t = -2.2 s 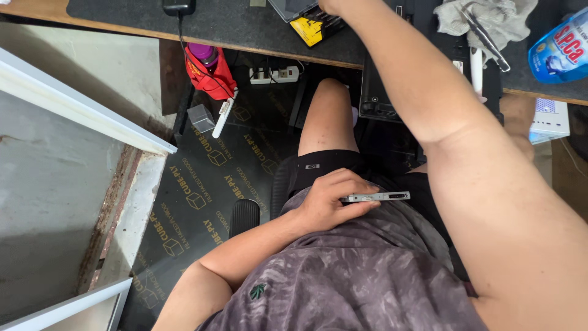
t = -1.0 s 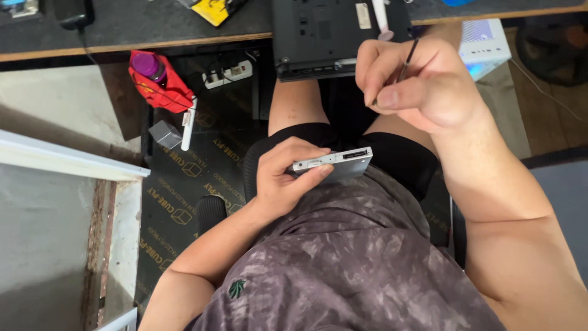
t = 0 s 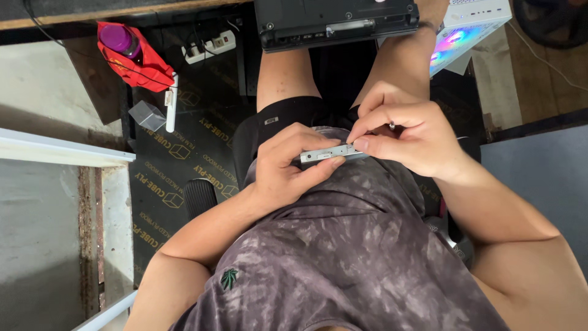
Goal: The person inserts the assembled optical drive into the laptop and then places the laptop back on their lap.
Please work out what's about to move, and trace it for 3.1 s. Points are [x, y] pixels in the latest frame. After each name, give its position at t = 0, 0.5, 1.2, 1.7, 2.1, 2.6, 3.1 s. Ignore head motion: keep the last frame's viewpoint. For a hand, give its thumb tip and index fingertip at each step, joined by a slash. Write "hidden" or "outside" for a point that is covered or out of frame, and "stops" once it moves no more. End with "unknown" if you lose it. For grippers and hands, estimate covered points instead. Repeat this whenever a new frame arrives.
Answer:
small silver screwdriver: [391, 126] [386, 143] [383, 156] [383, 158] [372, 162] [352, 170] [360, 154]
right hand: [354, 142]/[351, 139] [350, 143]/[345, 140] [352, 137]/[350, 142] [353, 139]/[350, 141] [362, 134]/[355, 148] [351, 140]/[366, 149] [354, 135]/[349, 145]

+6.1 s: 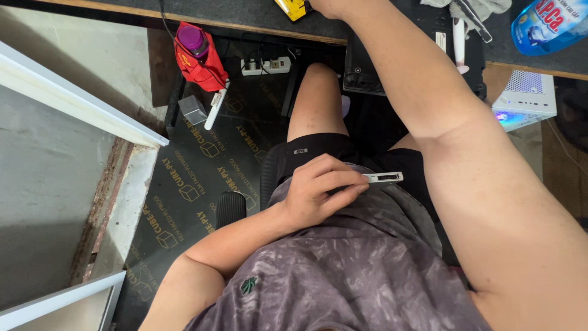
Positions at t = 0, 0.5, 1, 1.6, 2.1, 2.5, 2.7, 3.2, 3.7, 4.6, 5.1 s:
silver laptop optical drive: [367, 179] [367, 180] [373, 179] [390, 189] [388, 197] [385, 193] [384, 190] [383, 193] [380, 193] [386, 188] [387, 188]
small silver screwdriver: hidden hidden hidden [408, 168] [415, 176] [407, 170] [407, 168] [406, 170] [405, 172] [437, 186] [443, 183]
left hand: [363, 184]/[367, 180] [363, 185]/[365, 180] [365, 186]/[369, 180] [381, 190]/[385, 186] [391, 189]/[394, 186] [384, 186]/[387, 183] [385, 180]/[390, 175] [385, 181]/[391, 176] stops

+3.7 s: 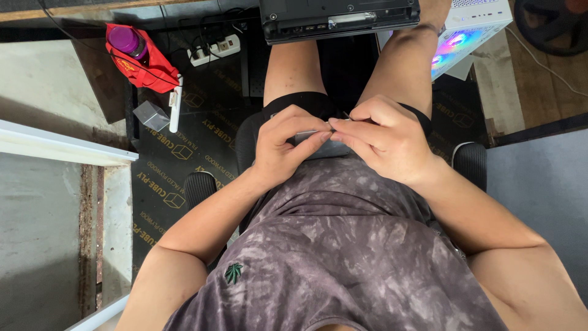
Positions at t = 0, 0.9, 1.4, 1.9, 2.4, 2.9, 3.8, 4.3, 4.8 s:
silver laptop optical drive: [329, 145] [334, 138] [335, 138] [329, 139] [313, 134] [285, 114] [285, 111] [285, 110] [271, 103]
small silver screwdriver: [347, 116] [379, 121] [387, 117] [373, 115] [362, 85] [371, 84] [370, 175] [383, 182] [470, 117]
left hand: [330, 132]/[333, 127] [330, 134]/[335, 128] [331, 134]/[336, 128] [324, 138]/[327, 132] [309, 128]/[307, 121] [274, 104]/[271, 97] [272, 99]/[268, 93] [271, 97]/[266, 92] [253, 92]/[248, 90]
right hand: [337, 127]/[335, 125] [379, 122]/[358, 102] [360, 114]/[350, 108] [346, 118]/[337, 123] [349, 74]/[336, 76] [358, 73]/[343, 78] [351, 175]/[332, 166] [362, 180]/[345, 173] [437, 96]/[415, 76]

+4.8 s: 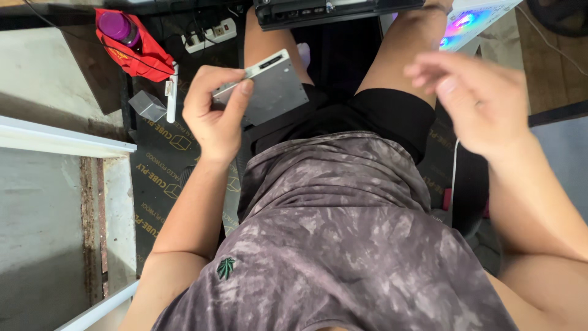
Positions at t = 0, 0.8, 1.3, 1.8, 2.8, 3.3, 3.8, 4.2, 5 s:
silver laptop optical drive: [266, 91] [245, 84] [262, 92] [274, 98] [307, 127] [314, 126] [324, 122] stops
small silver screwdriver: [479, 104] [364, 14] hidden hidden hidden hidden hidden hidden [356, 37]
left hand: [246, 79]/[240, 77] [223, 74]/[218, 69] [253, 88]/[236, 83] [267, 96]/[249, 84] [312, 139]/[282, 86] [319, 140]/[300, 104] [320, 128]/[315, 116] [314, 125]/[307, 110] [311, 129]/[299, 107]
right hand: [444, 81]/[420, 60] outside unknown

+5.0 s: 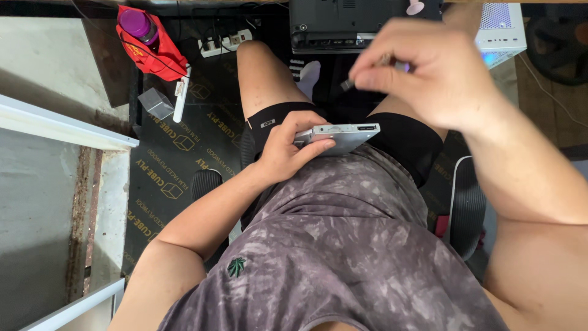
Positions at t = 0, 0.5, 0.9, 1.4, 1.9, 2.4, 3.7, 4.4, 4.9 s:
silver laptop optical drive: [342, 137] [339, 141] [336, 142] [337, 142] [342, 142] [340, 145] [348, 140] [376, 123] [363, 140]
small silver screwdriver: [390, 64] [348, 109] [342, 110] [342, 115] [340, 118] [330, 129] [422, 105] [411, 150] [393, 175]
left hand: [329, 143]/[320, 121] [329, 145]/[323, 123] [328, 143]/[322, 123] [328, 144]/[322, 124] [330, 148]/[324, 129] [330, 147]/[325, 129] [338, 151]/[331, 137] [363, 147]/[358, 139] [352, 148]/[345, 132]
right hand: [354, 72]/[355, 74] [342, 104]/[341, 111] [335, 106]/[335, 113] [337, 110]/[343, 117] [340, 116]/[340, 120] [337, 125]/[340, 124] [444, 85]/[433, 102] [432, 108]/[391, 123] [396, 108]/[350, 127]

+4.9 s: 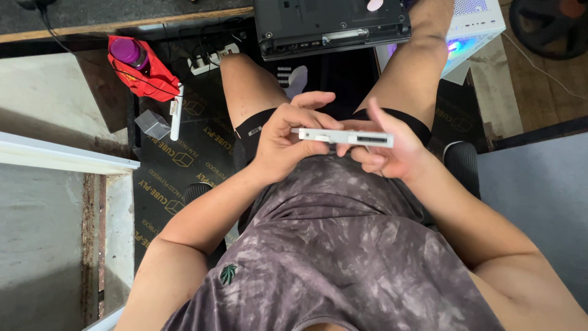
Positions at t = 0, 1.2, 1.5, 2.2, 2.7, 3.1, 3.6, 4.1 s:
silver laptop optical drive: [342, 138] [353, 104] [355, 113] [377, 97] [381, 90] [372, 94] [370, 85] [365, 81]
small silver screwdriver: [379, 169] [388, 142] [386, 149] [405, 145] hidden hidden hidden hidden
left hand: [327, 147]/[318, 132] [323, 110]/[334, 111] [330, 109]/[328, 127] [334, 118]/[344, 117] [330, 114]/[332, 92] [374, 102]/[373, 90] [369, 95]/[369, 84] [357, 90]/[364, 83]
right hand: [373, 103]/[332, 127] [403, 105]/[367, 115] [406, 111]/[363, 126] [406, 107]/[395, 123] [391, 121]/[399, 135] [360, 139]/[374, 119] [403, 96]/[404, 93] [395, 91]/[390, 103]

